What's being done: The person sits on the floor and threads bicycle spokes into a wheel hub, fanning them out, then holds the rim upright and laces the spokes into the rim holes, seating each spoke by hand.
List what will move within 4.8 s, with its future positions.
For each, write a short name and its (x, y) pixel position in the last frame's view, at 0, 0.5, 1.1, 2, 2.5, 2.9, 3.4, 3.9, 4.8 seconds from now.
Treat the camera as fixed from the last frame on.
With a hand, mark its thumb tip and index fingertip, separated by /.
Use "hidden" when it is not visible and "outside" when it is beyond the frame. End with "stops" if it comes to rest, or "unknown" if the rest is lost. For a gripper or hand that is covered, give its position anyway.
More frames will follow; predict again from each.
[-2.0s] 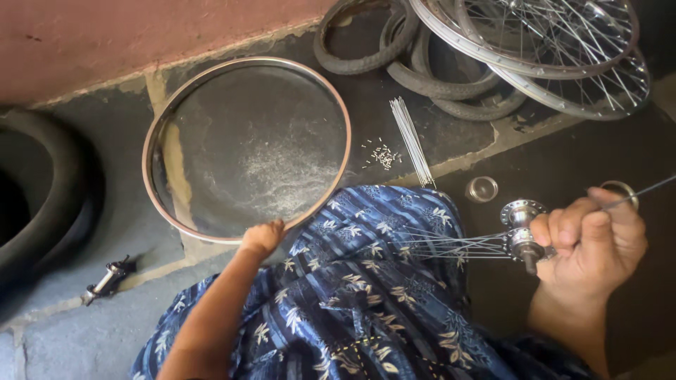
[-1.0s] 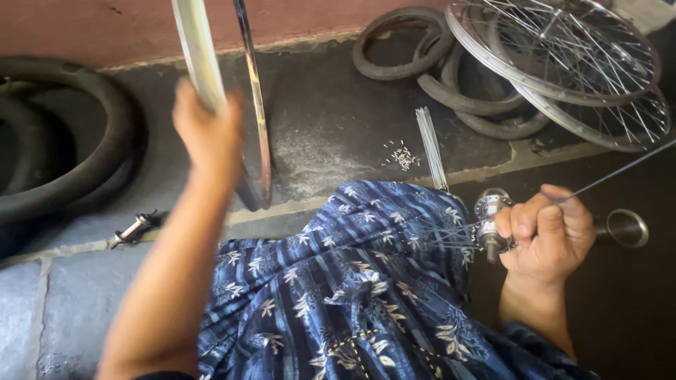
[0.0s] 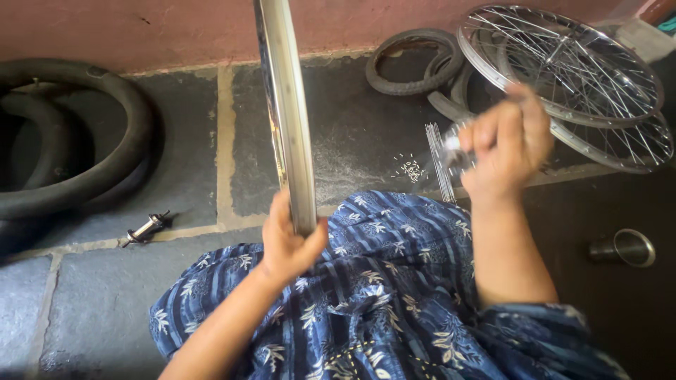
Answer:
bare silver bicycle rim: (289, 116) (264, 127) (290, 119) (245, 127) (231, 122) (252, 126) (272, 116) (279, 121) (259, 128)
chrome wheel hub with threaded spokes: (457, 148) (358, 163) (371, 174) (378, 180) (380, 182) (377, 186) (379, 176) (381, 177) (369, 180)
left hand: (319, 220)/(298, 185) (288, 182)/(258, 129) (311, 247)/(293, 216) (261, 187)/(226, 127) (243, 86)/(202, 38) (301, 203)/(251, 136) (310, 225)/(271, 172) (309, 242)/(282, 200) (289, 221)/(244, 173)
right hand: (508, 109)/(506, 96) (366, 137)/(358, 122) (372, 150)/(367, 133) (380, 153)/(373, 138) (381, 157)/(375, 141) (379, 162)/(372, 147) (383, 158)/(376, 144) (379, 150)/(370, 133) (361, 150)/(348, 135)

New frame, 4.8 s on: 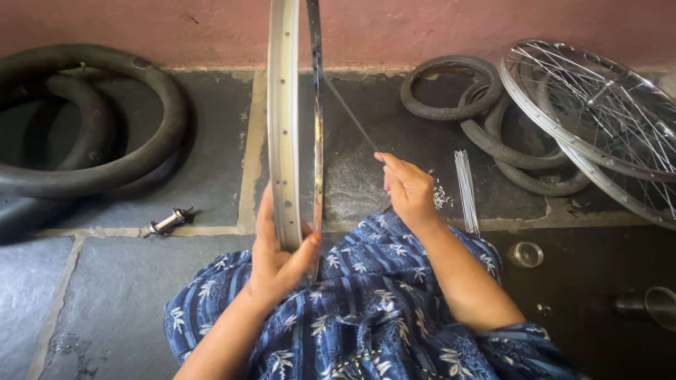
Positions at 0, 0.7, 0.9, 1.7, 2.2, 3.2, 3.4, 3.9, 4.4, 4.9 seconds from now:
bare silver bicycle rim: (295, 137) (296, 118) (290, 115) (293, 119) (300, 122) (284, 148) (282, 144) (285, 146) (293, 140) (301, 141)
chrome wheel hub with threaded spokes: (395, 201) (383, 163) (385, 164) (382, 162) (364, 165) (316, 184) (324, 190) stops
small silver spoke nipple: hidden hidden hidden hidden hidden hidden hidden hidden (410, 167) (281, 77)
left hand: (312, 233)/(274, 180) (310, 183)/(263, 125) (305, 177)/(256, 120) (310, 183)/(264, 129) (319, 194)/(283, 143) (290, 149)/(284, 125) (287, 162)/(280, 140) (295, 168)/(286, 147) (310, 157)/(303, 140) (319, 156)/(314, 131)
right hand: (390, 169)/(380, 153) (358, 137)/(352, 119) (358, 134)/(352, 117) (351, 134)/(346, 117) (342, 147)/(333, 130) (443, 195)/(440, 189) (444, 203)/(442, 202) (446, 202)/(444, 203) (408, 167)/(409, 163) (288, 73)/(284, 69)

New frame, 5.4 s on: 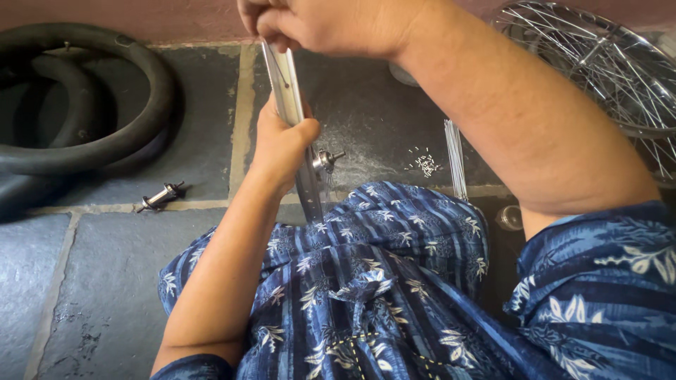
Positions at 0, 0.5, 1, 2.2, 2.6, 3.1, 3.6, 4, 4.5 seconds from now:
bare silver bicycle rim: (293, 111) (295, 114) (296, 115) (285, 122) (283, 115) (279, 109) (283, 120) (279, 124) (278, 112)
chrome wheel hub with threaded spokes: (322, 160) (322, 159) (323, 158) (315, 153) (299, 133) (297, 136) (295, 152) (299, 153) (321, 125)
left hand: (313, 127)/(306, 115) (316, 131)/(308, 117) (317, 135)/(310, 120) (295, 99)/(288, 66) (278, 51)/(268, 31) (271, 54)/(262, 39) (285, 69)/(277, 54) (277, 70)/(269, 56) (268, 81)/(218, 34)
right hand: (258, 27)/(256, 36) (259, 45)/(279, 34) (244, 55)/(263, 32) unknown

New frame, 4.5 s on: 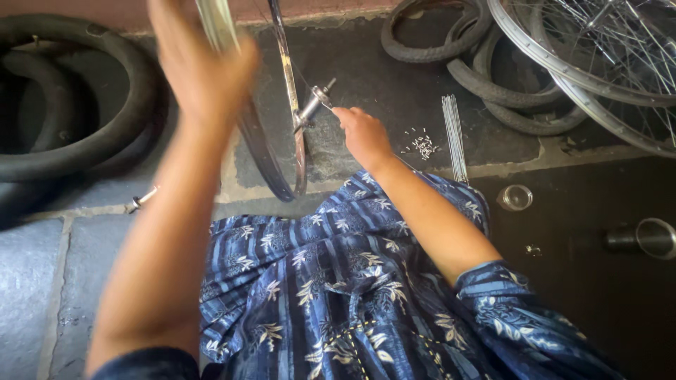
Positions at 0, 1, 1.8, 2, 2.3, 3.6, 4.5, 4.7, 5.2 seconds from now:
bare silver bicycle rim: (259, 97) (285, 97) (274, 96) (278, 99) (281, 101) (262, 108) (248, 110) (255, 108) (259, 100)
chrome wheel hub with threaded spokes: (312, 107) (337, 105) (318, 107) (320, 102) (320, 103) (309, 122) (289, 112) stops
left hand: (246, 64)/(182, 13) (316, 123)/(287, 71) (305, 137)/(290, 129) (311, 140)/(295, 131) (313, 141)/(295, 137) (283, 148)/(281, 135) (259, 148)/(251, 139) (270, 146)/(264, 131) (283, 136)/(277, 125)
right hand: (349, 125)/(334, 113) (355, 121)/(350, 119) (326, 94)/(322, 94) (327, 91)/(322, 91) (329, 95)/(325, 95) (353, 145)/(349, 143) (400, 159)/(398, 158) (407, 158)/(403, 157) (335, 137)/(334, 129)

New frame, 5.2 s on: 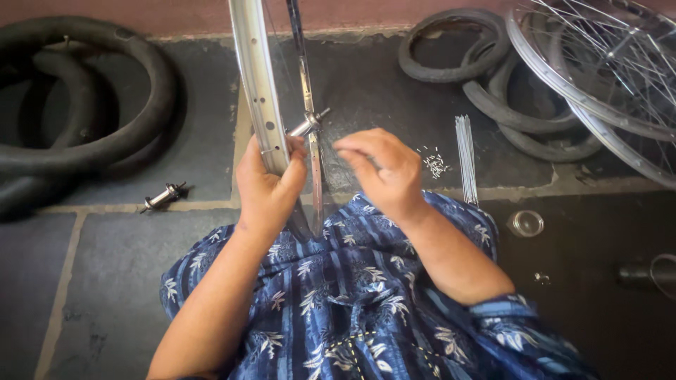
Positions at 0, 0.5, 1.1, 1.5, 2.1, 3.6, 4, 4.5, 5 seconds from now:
bare silver bicycle rim: (277, 116) (278, 111) (281, 106) (280, 108) (280, 115) (280, 124) (280, 122) (291, 95) (295, 87)
chrome wheel hub with threaded spokes: (306, 125) (312, 122) (313, 123) (312, 120) (313, 122) (309, 130) (318, 132) (313, 87) (331, 77)
small silver spoke nipple: (334, 147) (261, 161) (259, 158) (268, 168) (269, 174) (257, 177) (255, 178) hidden hidden
left hand: (297, 152)/(292, 141) (307, 161)/(294, 140) (309, 161)/(299, 144) (307, 163)/(293, 145) (307, 165)/(300, 146) (294, 172)/(290, 161) (295, 171)/(293, 157) (297, 66)/(278, 44) (309, 158)/(297, 150)
right hand: (347, 156)/(347, 148) (281, 176)/(269, 166) (284, 183)/(266, 169) (273, 185)/(280, 147) (274, 176)/(282, 138) (320, 131)/(330, 133) (331, 127)/(338, 129) (341, 122)/(341, 120) (346, 155)/(343, 156)

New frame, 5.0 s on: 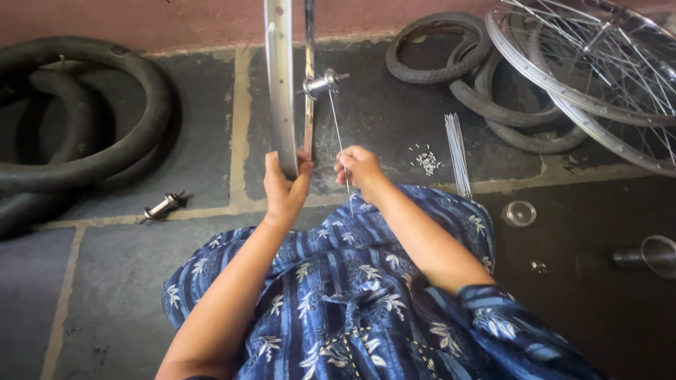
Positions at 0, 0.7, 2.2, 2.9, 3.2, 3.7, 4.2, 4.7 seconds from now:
bare silver bicycle rim: (288, 93) (297, 128) (289, 154) (271, 127) (258, 130) (269, 133) stops
chrome wheel hub with threaded spokes: (322, 83) (331, 114) (323, 125) (307, 105) (288, 107) (293, 113) stops
small silver spoke nipple: hidden hidden hidden hidden hidden (281, 166) (256, 177) (263, 185)
left hand: (305, 161)/(293, 154) (319, 161)/(300, 145) (298, 215)/(301, 189) (273, 190)/(267, 170) (263, 184)/(258, 162) (289, 182)/(285, 161) (298, 181)/(283, 159) (303, 183)/(286, 163)
right hand: (341, 158)/(338, 159) (345, 144)/(339, 146) (355, 173)/(352, 171) (406, 169)/(403, 170) (400, 164)/(397, 160) (303, 177)/(297, 167) (278, 192)/(262, 181) (269, 188)/(270, 175)

